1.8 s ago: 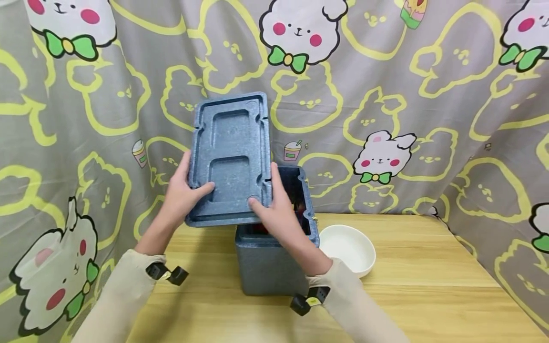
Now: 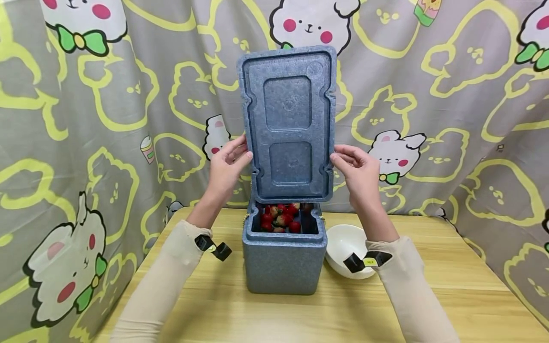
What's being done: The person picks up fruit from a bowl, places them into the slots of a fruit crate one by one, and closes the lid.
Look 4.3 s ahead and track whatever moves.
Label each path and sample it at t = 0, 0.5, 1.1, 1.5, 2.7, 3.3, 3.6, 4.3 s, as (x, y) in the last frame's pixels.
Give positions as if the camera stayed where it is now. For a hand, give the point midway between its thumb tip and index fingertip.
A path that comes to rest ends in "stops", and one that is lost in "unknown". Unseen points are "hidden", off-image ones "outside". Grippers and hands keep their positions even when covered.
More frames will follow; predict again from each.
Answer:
blue-gray foam crate lid: (289, 128) (291, 128) (292, 160) (292, 167) (287, 187) stops
left hand: (248, 144) (250, 144) (245, 147) (254, 150) (255, 171) (255, 177) (257, 181) (257, 182)
right hand: (334, 151) (339, 148) (338, 142) (332, 147) (315, 177) (314, 181) stops

